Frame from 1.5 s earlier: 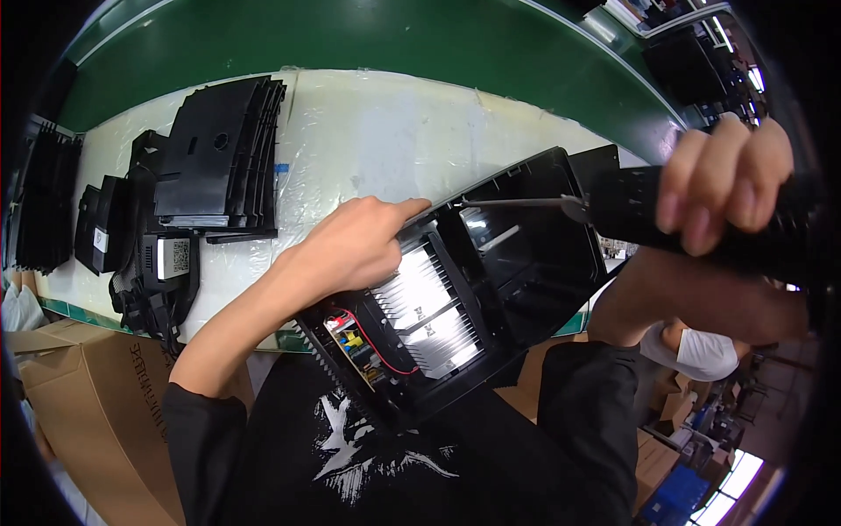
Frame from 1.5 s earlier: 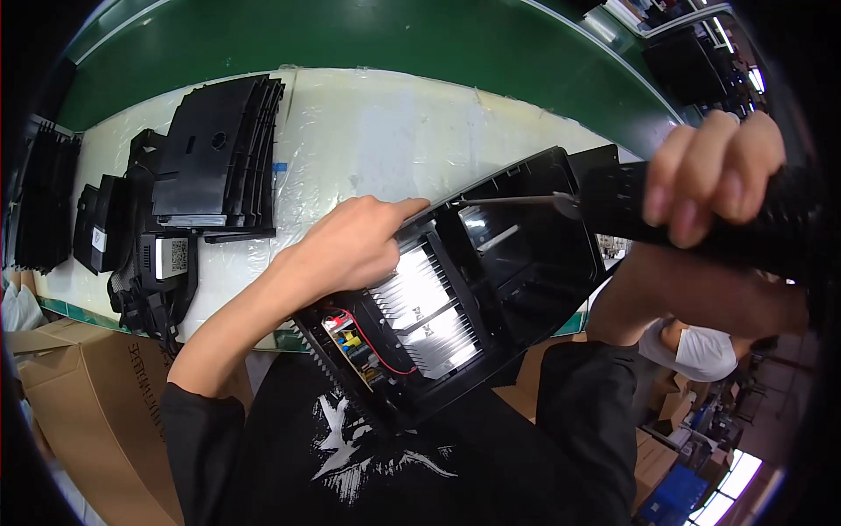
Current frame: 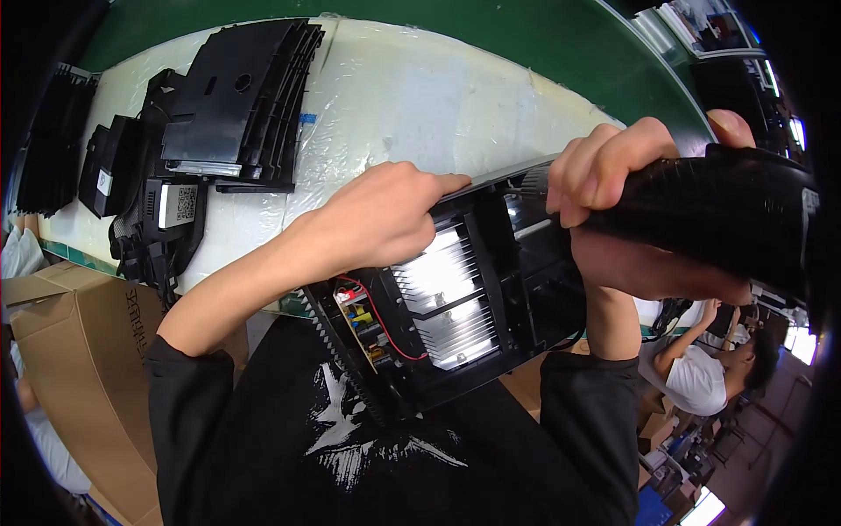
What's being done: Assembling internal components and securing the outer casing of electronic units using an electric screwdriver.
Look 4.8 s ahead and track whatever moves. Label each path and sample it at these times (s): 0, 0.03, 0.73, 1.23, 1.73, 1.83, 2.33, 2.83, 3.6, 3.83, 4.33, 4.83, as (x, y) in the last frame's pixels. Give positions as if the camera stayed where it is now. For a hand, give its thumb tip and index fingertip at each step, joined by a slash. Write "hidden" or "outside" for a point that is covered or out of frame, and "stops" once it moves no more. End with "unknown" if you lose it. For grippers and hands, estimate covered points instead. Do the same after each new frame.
black electronic unit with open casing: (467, 283) (466, 283) (483, 277) (499, 222) (495, 207) (512, 205) (481, 196) (472, 197) (464, 201) (466, 202) (469, 199) (482, 199)
black electric screwdriver: (670, 208) (670, 208) (755, 330) (713, 406) (711, 384) (723, 362) (743, 263) (669, 496) (637, 440) (632, 435) (622, 428) (658, 434)
left hand: (410, 216)/(459, 180) (410, 217)/(459, 180) (448, 195)/(481, 182) (548, 126)/(543, 150) (585, 177)/(605, 195) (556, 274)/(594, 260) (429, 353)/(473, 326) (421, 353)/(464, 321) (418, 350)/(459, 321) (416, 351)/(458, 321) (421, 353)/(461, 320) (430, 355)/(455, 338)
right hand: (749, 346)/(725, 85) (751, 339)/(721, 83) (760, 451)/(787, 346) (698, 454)/(727, 378) (707, 429)/(718, 352) (726, 411)/(724, 341) (769, 270)/(748, 250) outside (601, 453)/(611, 442) (603, 445)/(602, 438) (644, 483)/(637, 410) (660, 505)/(732, 412)

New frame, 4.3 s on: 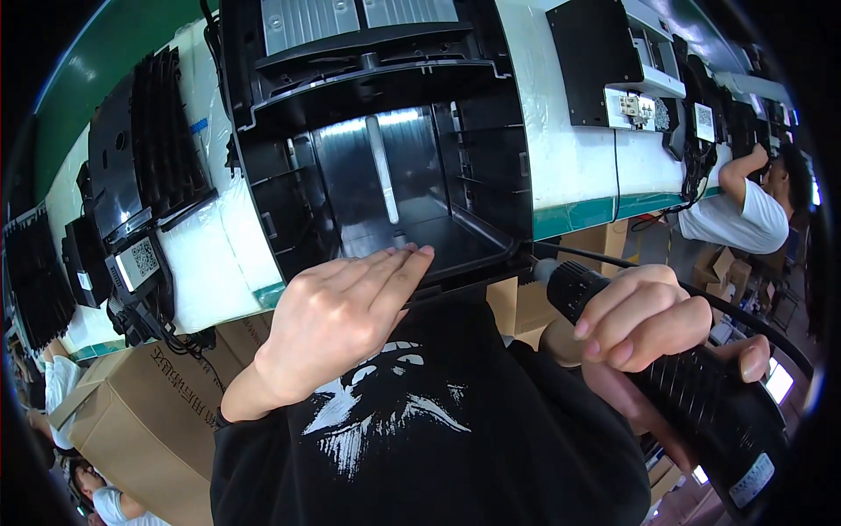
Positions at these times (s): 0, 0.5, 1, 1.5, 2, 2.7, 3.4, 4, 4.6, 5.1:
black electronic unit with open casing: (378, 112) (381, 105) (381, 103) (384, 102) (399, 101) (394, 102) (391, 96) (398, 89) (399, 73) (395, 60)
black electric screwdriver: (664, 362) (718, 356) (770, 292) (774, 225) (760, 78) (745, 440) (563, 462) (498, 447) (460, 441) outside
left hand: (393, 304)/(418, 252) (395, 306)/(411, 278) (380, 309)/(332, 285) (394, 304)/(351, 288) (407, 288)/(369, 263) (419, 289)/(382, 255) (420, 293)/(383, 257) (421, 294)/(388, 257) (429, 294)/(399, 255) (448, 269)/(410, 244)

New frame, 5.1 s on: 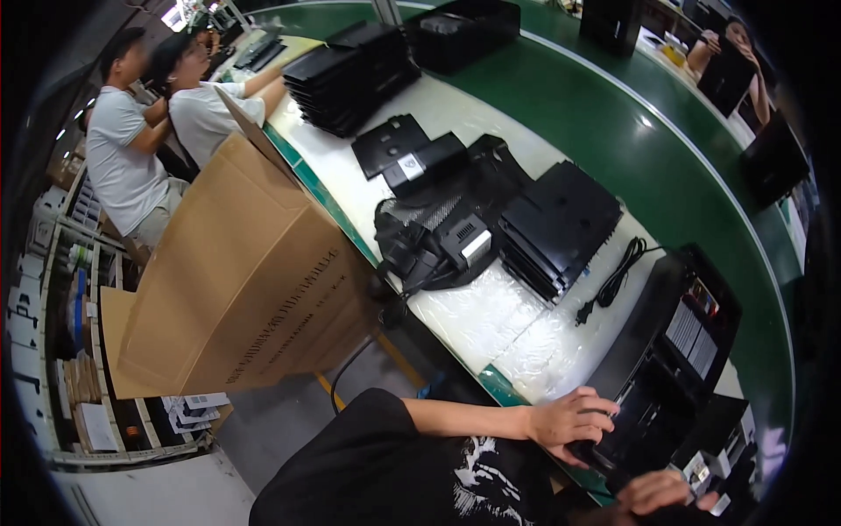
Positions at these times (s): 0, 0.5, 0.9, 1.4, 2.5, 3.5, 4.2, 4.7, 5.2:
black electronic unit with open casing: (664, 362) (664, 363) (660, 366) (664, 367) (751, 286) (764, 254) stops
black electric screwdriver: (650, 506) (683, 445) (691, 425) (684, 430) stops
left hand: (583, 463)/(595, 437) (573, 454)/(578, 426) (564, 451)/(573, 423) (599, 351)/(609, 335) (704, 286)/(723, 296) (677, 266)/(684, 266) (639, 320)/(652, 294) (641, 335)/(659, 321) (642, 325)/(658, 316)

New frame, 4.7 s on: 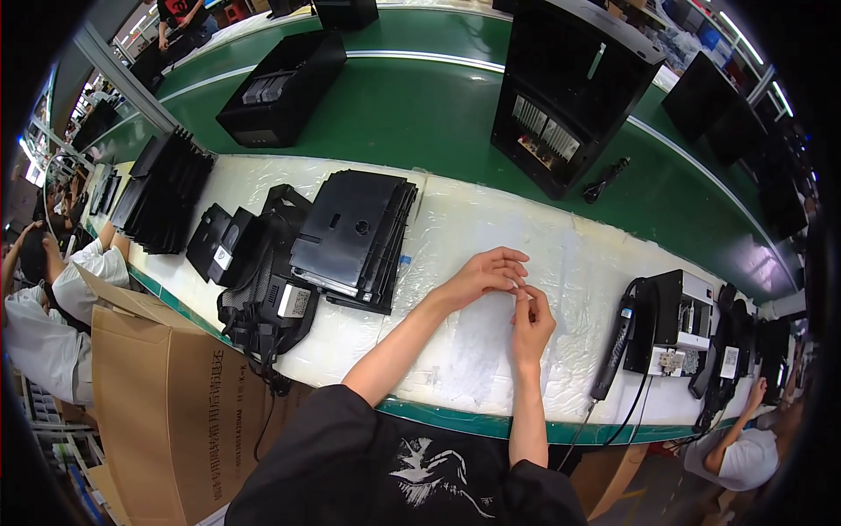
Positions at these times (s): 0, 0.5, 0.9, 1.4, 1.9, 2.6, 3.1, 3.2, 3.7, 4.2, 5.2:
left hand: (510, 286)/(526, 260) (505, 276)/(523, 256) (508, 274)/(524, 256) (507, 276)/(525, 256) (503, 277)/(521, 258) (499, 277)/(518, 258) (495, 275)/(512, 256) (497, 276)/(512, 256) (494, 276)/(510, 256) (493, 277)/(509, 256) (506, 277)/(523, 259)

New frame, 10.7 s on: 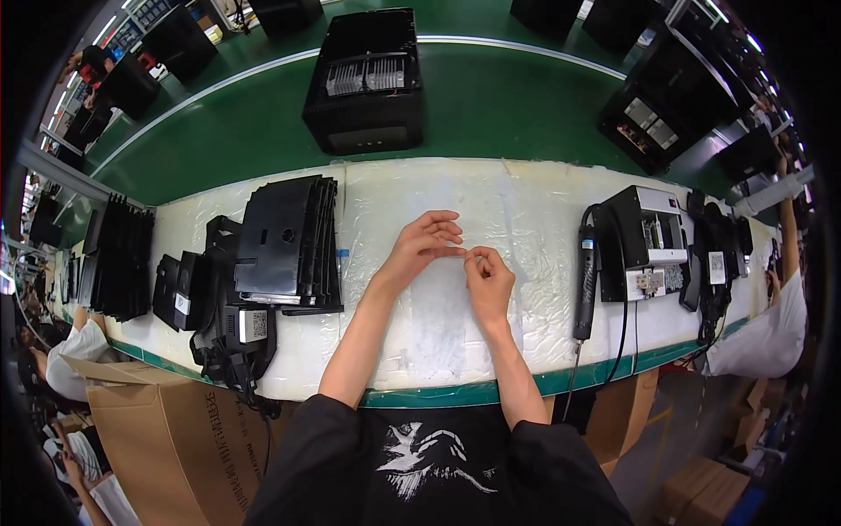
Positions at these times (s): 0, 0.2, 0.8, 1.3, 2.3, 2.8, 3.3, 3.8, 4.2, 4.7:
black electronic unit with open casing: (365, 84) (365, 84) (365, 84) (365, 84) (365, 84) (365, 84) (365, 84) (465, 72) (503, 128) (437, 251)
left hand: (442, 242)/(456, 217) (444, 240)/(458, 215) (448, 237)/(461, 216) (451, 238)/(465, 215) (456, 238)/(467, 214) (463, 243)/(475, 221) (461, 131)/(465, 103) (467, 118)/(465, 90) (474, 171)/(470, 136) (463, 347)/(447, 352)
right hand: (469, 255)/(469, 257) (470, 256)/(470, 258) (476, 255)/(475, 256) (475, 251)/(475, 253) (477, 243)/(476, 245) (478, 248)/(478, 248) (469, 254)/(469, 255) (468, 245)/(468, 246) (499, 244)/(506, 233) (577, 262)/(567, 248)

